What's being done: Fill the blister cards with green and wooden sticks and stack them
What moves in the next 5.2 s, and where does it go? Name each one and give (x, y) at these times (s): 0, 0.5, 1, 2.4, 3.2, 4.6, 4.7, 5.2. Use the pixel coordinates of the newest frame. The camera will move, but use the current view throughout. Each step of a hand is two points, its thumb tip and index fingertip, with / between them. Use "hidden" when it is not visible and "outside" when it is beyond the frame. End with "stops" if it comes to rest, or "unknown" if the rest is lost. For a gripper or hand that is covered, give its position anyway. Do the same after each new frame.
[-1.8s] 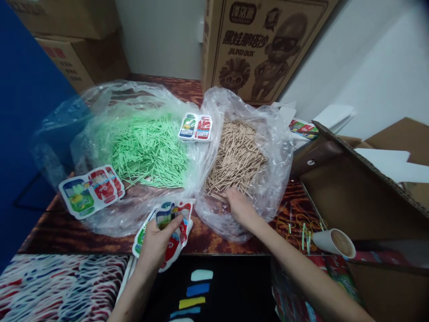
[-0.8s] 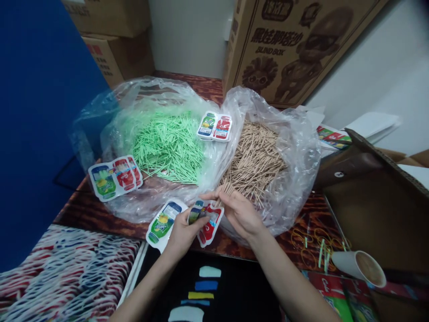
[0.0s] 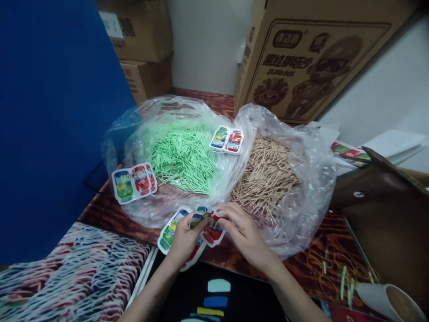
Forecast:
green and red soda-print blister card: (208, 226) (133, 181) stops
bunch of green sticks: hidden hidden hidden (203, 191) (205, 186) (243, 219) stops
left hand: (209, 219)/(210, 220) (131, 180)/(126, 178) (132, 181)/(109, 173) (198, 173)/(200, 175) (197, 168)/(191, 163) (181, 224)/(178, 216) (181, 224)/(176, 214) (181, 222)/(172, 217)
right hand: (221, 220)/(213, 221) (205, 184)/(204, 182) (207, 186)/(207, 183) (196, 188)/(197, 190) (198, 180)/(200, 180) (237, 216)/(232, 217) stops

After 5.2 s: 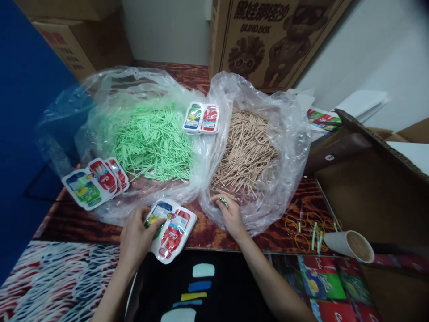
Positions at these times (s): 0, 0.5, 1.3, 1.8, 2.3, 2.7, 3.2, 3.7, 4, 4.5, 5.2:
green and red soda-print blister card: (169, 230) (163, 229) (197, 226) (208, 226) (204, 214) (204, 220) (208, 217) (210, 218) (205, 220) (188, 180) (189, 184)
bunch of green sticks: (223, 201) (222, 200) (225, 198) (212, 186) hidden hidden hidden hidden hidden hidden hidden
left hand: (160, 217)/(150, 213) (151, 215)/(150, 217) (183, 209)/(187, 209) (192, 207)/(198, 209) (189, 206)/(194, 202) (198, 222)/(198, 215) (206, 218)/(207, 220) (208, 214)/(210, 213) (208, 215)/(206, 217) (197, 176)/(194, 174) (194, 180)/(192, 179)
right hand: (216, 199)/(211, 202) (215, 199)/(211, 202) (218, 194)/(215, 197) (204, 188)/(202, 189) (202, 209)/(194, 199) (205, 210)/(191, 213) (211, 205)/(219, 217) (215, 201)/(223, 214) (215, 196)/(219, 212) (197, 194)/(188, 189) (210, 172)/(212, 171)

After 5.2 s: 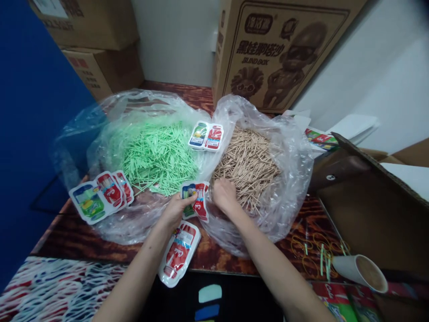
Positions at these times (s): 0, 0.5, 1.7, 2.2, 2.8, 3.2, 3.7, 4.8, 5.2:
green and red soda-print blister card: (195, 200) (195, 202) (213, 184) (196, 194) (185, 211) (187, 215) (188, 219) (189, 216) (207, 222)
bunch of brown wooden sticks: hidden hidden (235, 209) (232, 204) (227, 219) (227, 220) (228, 221) (228, 220) (228, 194)
left hand: (201, 197)/(198, 196) (201, 198)/(199, 196) (218, 180)/(216, 178) (203, 189)/(201, 187) (192, 207)/(188, 201) (191, 214)/(186, 212) (194, 217)/(188, 214) (191, 217)/(189, 218) (210, 223)/(205, 232)
right hand: (215, 188)/(216, 187) (208, 189)/(214, 185) (222, 197)/(223, 199) (226, 206)/(224, 207) (222, 219)/(217, 220) (221, 219)/(216, 222) (221, 219)/(216, 222) (222, 216)/(218, 218) (232, 177)/(229, 182)

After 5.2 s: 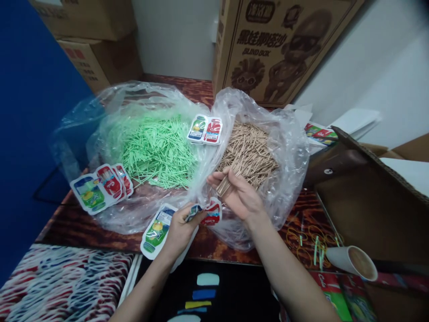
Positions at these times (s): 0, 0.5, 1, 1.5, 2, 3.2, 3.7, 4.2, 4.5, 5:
green and red soda-print blister card: (204, 212) (206, 220) (199, 210) (177, 216) hidden hidden hidden hidden hidden hidden
bunch of brown wooden sticks: (225, 185) (219, 199) hidden hidden hidden hidden hidden hidden hidden hidden
bunch of green sticks: hidden hidden hidden hidden hidden (176, 173) (176, 163) (173, 185) (181, 193) (184, 183)
left hand: (207, 213)/(202, 221) (208, 215)/(207, 220) (199, 209)/(198, 217) (179, 215)/(179, 217) (89, 184)/(84, 182) (164, 162)/(164, 157) (173, 188)/(176, 188) (168, 190)/(168, 175) (178, 191)/(185, 189) (171, 187)/(171, 187)
right hand: (229, 169)/(226, 173) (219, 185)/(217, 191) (217, 200)/(209, 195) (190, 213)/(182, 215) (164, 178)/(168, 175) (175, 168)/(174, 169) (176, 163)/(175, 167) (167, 179)/(170, 181) (169, 192)/(173, 192) (182, 174)/(185, 175)

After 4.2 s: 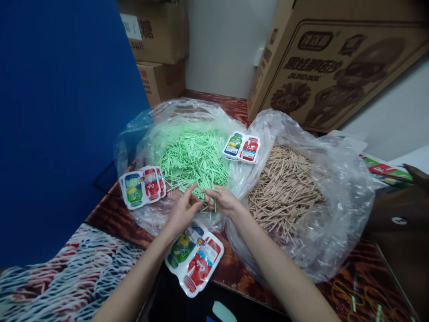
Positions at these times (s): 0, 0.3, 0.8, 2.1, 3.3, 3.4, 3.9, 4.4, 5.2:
green and red soda-print blister card: (194, 257) (194, 257) (194, 257) (194, 257) (196, 253) (198, 251) (202, 239) (236, 259) (242, 268)
bunch of green sticks: (207, 198) (213, 207) (217, 198) (212, 208) (230, 222) (231, 222) (236, 221) (257, 212) (253, 217)
left hand: (201, 202)/(202, 186) (211, 204)/(218, 204) (203, 198)/(202, 198) (189, 224)/(189, 231) (184, 231)/(187, 229) (184, 231)/(186, 231) (189, 220)/(192, 220) (222, 228)/(224, 233) (233, 233)/(235, 240)
right hand: (203, 190)/(203, 192) (201, 203)/(205, 204) (218, 188)/(219, 190) (207, 207)/(202, 210) (222, 219)/(214, 222) (223, 220)/(215, 222) (229, 219)/(220, 220) (254, 204)/(256, 204) (249, 207)/(250, 209)

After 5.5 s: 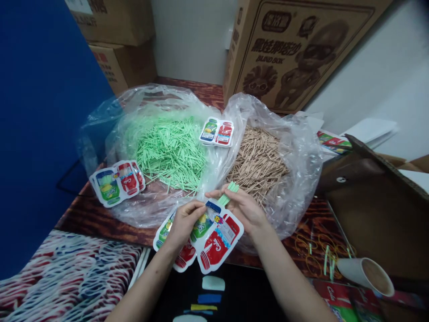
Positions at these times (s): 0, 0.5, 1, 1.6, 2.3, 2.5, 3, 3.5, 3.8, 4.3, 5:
green and red soda-print blister card: (216, 235) (221, 220) (229, 225) (225, 220) (218, 206) (217, 205) (208, 203) (211, 201) (213, 194) (254, 194) (236, 185)
bunch of brown wooden sticks: hidden hidden hidden hidden hidden hidden (240, 172) (256, 176) (260, 181) (254, 195) (242, 219)
left hand: (206, 208)/(207, 211) (211, 205)/(215, 203) (223, 234)/(222, 224) (225, 221)/(223, 217) (222, 203)/(217, 211) (221, 203)/(214, 210) (211, 203)/(206, 207) (215, 202)/(208, 207) (218, 194)/(212, 198) (238, 193)/(252, 190) (237, 186)/(230, 192)
right hand: (221, 190)/(222, 192) (226, 212)/(218, 204) (233, 210)/(223, 207) (233, 207)/(240, 220) (248, 195)/(240, 189) (237, 191)/(233, 188) (245, 173)/(241, 176) (252, 168)/(251, 173) (259, 176)/(255, 181) (234, 192)/(239, 201) (230, 208)/(230, 212)

